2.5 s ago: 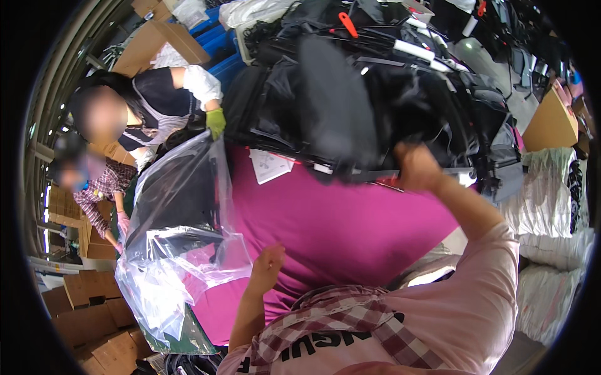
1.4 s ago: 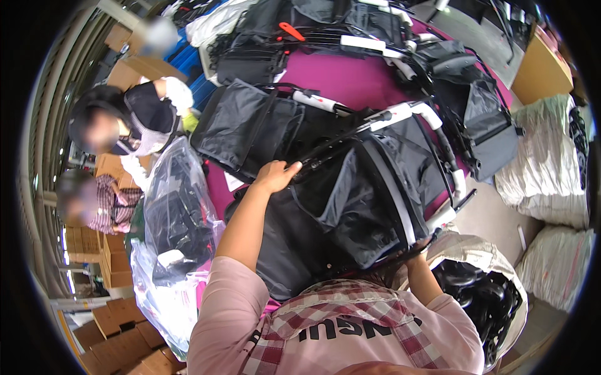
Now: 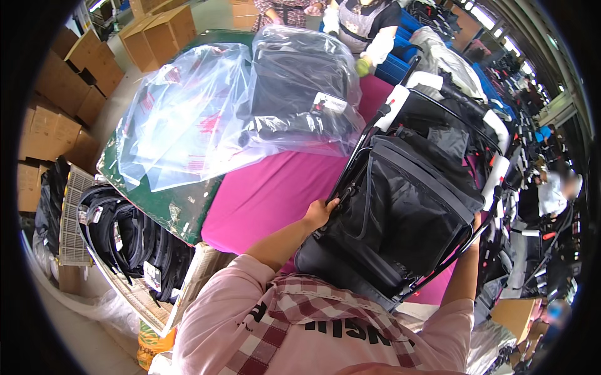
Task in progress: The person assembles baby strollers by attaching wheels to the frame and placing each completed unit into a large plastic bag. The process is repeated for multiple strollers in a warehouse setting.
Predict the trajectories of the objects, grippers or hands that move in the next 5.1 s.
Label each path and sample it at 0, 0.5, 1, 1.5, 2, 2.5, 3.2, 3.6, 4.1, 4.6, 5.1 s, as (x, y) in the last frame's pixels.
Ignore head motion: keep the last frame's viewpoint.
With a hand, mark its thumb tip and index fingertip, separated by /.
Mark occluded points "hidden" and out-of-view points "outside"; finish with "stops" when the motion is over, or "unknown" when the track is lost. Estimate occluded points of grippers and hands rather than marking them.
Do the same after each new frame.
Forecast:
folded black stroller frame with white joints: (413, 192) (389, 181) (404, 206) (335, 182) (321, 175) (319, 180) (328, 175) (328, 171) (320, 174) (308, 160) (319, 145)
black fabric stroller canopy: hidden hidden hidden hidden hidden hidden hidden hidden hidden (148, 268) (165, 269)
left hand: (336, 200)/(325, 210) (313, 190)/(306, 200) (345, 187)/(334, 199) (264, 201)/(262, 215) (253, 224)/(256, 226) (242, 231)/(259, 232) (276, 250)/(264, 232) (282, 230)/(282, 226) (294, 233)/(290, 227) (171, 235)/(161, 229) (187, 266)/(180, 264)
right hand: (473, 209)/(463, 201) (433, 194)/(428, 190) (453, 216)/(447, 211) (393, 167)/(388, 167) (380, 232)/(371, 234) (357, 257)/(345, 260) (375, 253)/(387, 244) (381, 249)/(377, 234) (384, 245)/(382, 236) (266, 223)/(260, 198) (261, 255)/(261, 239)

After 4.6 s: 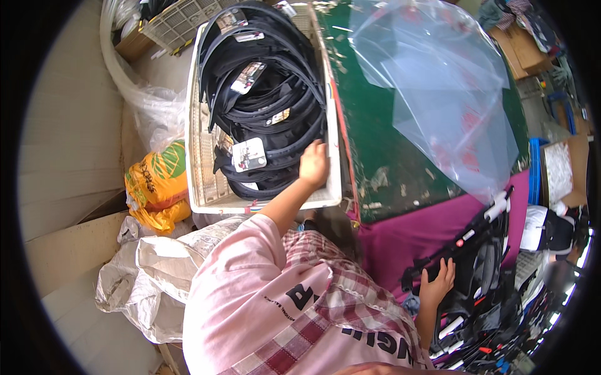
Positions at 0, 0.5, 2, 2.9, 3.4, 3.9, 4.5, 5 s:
black fabric stroller canopy: (268, 159) (270, 161) (475, 341) (454, 316) (471, 281) (476, 284) (474, 275) (475, 298)
left hand: (330, 163)/(328, 148) (291, 179)/(285, 167) (487, 287)/(494, 266) (453, 279)/(468, 259) (486, 242)/(486, 232) (483, 257)/(492, 237) (462, 275)/(475, 269) (466, 290)/(478, 286)
right hand: (424, 274)/(443, 261) (387, 276)/(397, 263) (449, 332)/(463, 329) (440, 343)/(448, 338) (466, 296)/(471, 294) (446, 303)/(462, 296) (452, 284)/(457, 282) (380, 360)/(384, 364)

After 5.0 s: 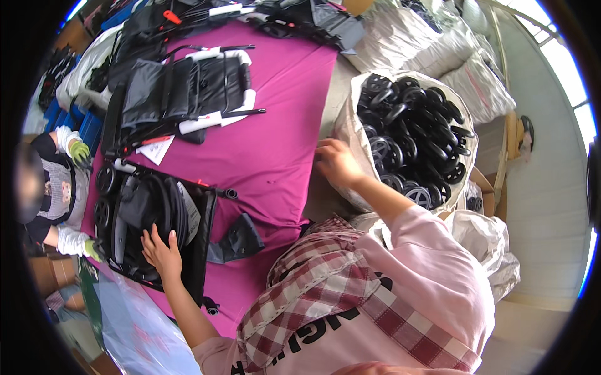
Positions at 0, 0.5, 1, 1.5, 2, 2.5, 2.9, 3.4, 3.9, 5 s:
black fabric stroller canopy: (160, 214) (164, 234) stops
black double wheel assembly: hidden hidden (392, 165) (373, 146) (249, 289) (114, 274) (139, 248) (132, 244) stops
black double wheel assembly: hidden hidden (382, 146) (365, 99) (213, 242) (130, 167) (146, 198) (141, 201) (133, 205) (133, 205)
large clear plastic bag: hidden hidden hidden hidden (158, 346) (158, 346) (158, 346) (158, 346) (158, 346) (206, 312)
left hand: (173, 233)/(154, 225) (281, 201)/(267, 183) (314, 181)/(301, 165) (289, 233)/(269, 223) (273, 288)/(251, 283) (117, 295)/(120, 280) (143, 259)/(124, 265) (152, 234)/(133, 229) (149, 275)/(138, 267) (210, 313)/(203, 314)
right hand: (320, 165)/(317, 152) (397, 155)/(405, 146) (393, 155)/(383, 142) (365, 127)/(357, 110) (248, 249)/(226, 230) (133, 145)/(135, 155) (144, 193)/(143, 176) (161, 219)/(141, 207) (165, 226)/(146, 218) (213, 278)/(215, 276)

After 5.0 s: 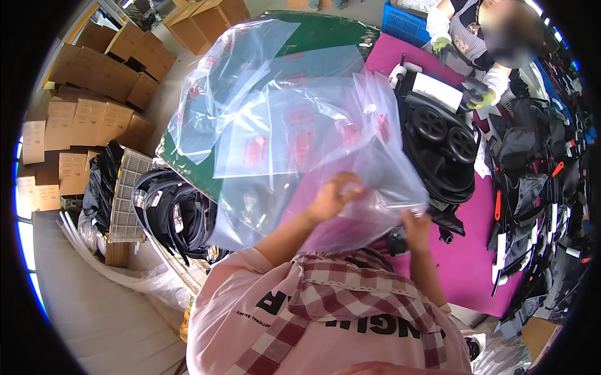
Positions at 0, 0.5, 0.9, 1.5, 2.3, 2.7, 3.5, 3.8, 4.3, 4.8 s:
large clear plastic bag: (329, 169) (372, 180) (371, 183) (353, 195) (251, 189) (293, 197) (316, 201) (294, 203) (294, 202) (296, 195)
left hand: (357, 193)/(354, 182) (288, 211)/(275, 201) (280, 193)/(270, 186) (242, 216)/(237, 215) (209, 235)/(219, 213) (263, 266)/(267, 260) (313, 220)/(312, 226) (301, 233)/(299, 235) (292, 228)/(289, 227) (305, 226)/(289, 202)
right hand: (399, 214)/(398, 215) (476, 234)/(476, 231) (476, 234)/(475, 230) (468, 217)/(466, 212) (375, 211)/(349, 216) (341, 170)/(336, 175) (406, 234)/(402, 237) (361, 247)/(367, 252) (373, 239)/(380, 243) (372, 263)/(385, 266)

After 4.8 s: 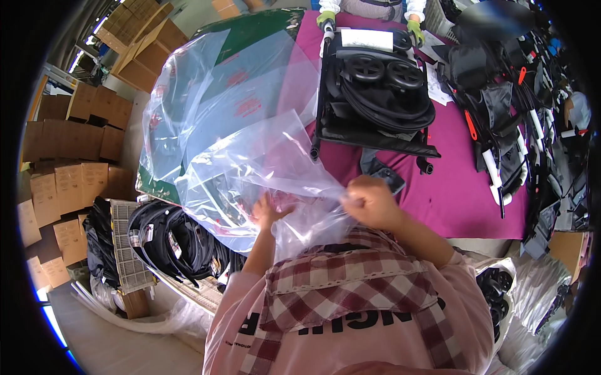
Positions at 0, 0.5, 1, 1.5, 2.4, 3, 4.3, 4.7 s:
large clear plastic bag: (268, 183) (262, 193) (248, 189) (260, 196) (203, 137) (228, 110) (287, 139) (324, 144)
left hand: (285, 208)/(263, 191) (271, 216)/(266, 206) (245, 208)/(244, 192) (207, 277)/(210, 275) (226, 147)/(218, 114) (191, 106)/(182, 69) (335, 72)/(335, 47) (329, 52)/(320, 31)
right hand: (340, 208)/(356, 207) (325, 207)/(331, 205) (275, 189)/(245, 160) (197, 146)/(212, 143) (280, 228)/(284, 212) (261, 157)/(259, 145) (350, 188)/(337, 174) (417, 135)/(412, 125)

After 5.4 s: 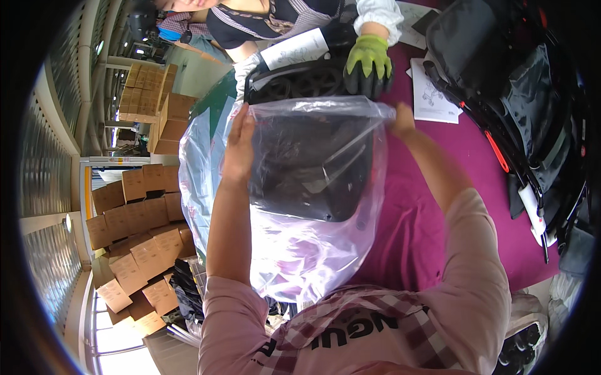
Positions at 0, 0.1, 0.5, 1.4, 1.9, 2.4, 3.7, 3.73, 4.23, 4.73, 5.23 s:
large clear plastic bag: (315, 197) (311, 195) (299, 199) (308, 131) stops
folded black stroller frame with white joints: hidden hidden hidden hidden hidden hidden (561, 270) (556, 237) (554, 231) (546, 247) (424, 290)
left hand: (248, 118)/(245, 107) (237, 131)/(236, 118) (228, 197)/(222, 178) (404, 263)/(413, 252) (394, 264)/(397, 254) (398, 268)/(396, 259) (484, 209)/(478, 206) (482, 207)/(476, 205) (471, 195)/(473, 200) (451, 210)/(468, 212) (362, 226)/(390, 230)
right hand: (388, 116)/(391, 112) (389, 88)/(393, 84) (399, 211)/(401, 205) (467, 275)/(471, 270) (588, 175)/(585, 173) (569, 174)/(580, 173) (523, 306)/(529, 296) (538, 302)/(544, 294) (577, 250)/(580, 245) unknown

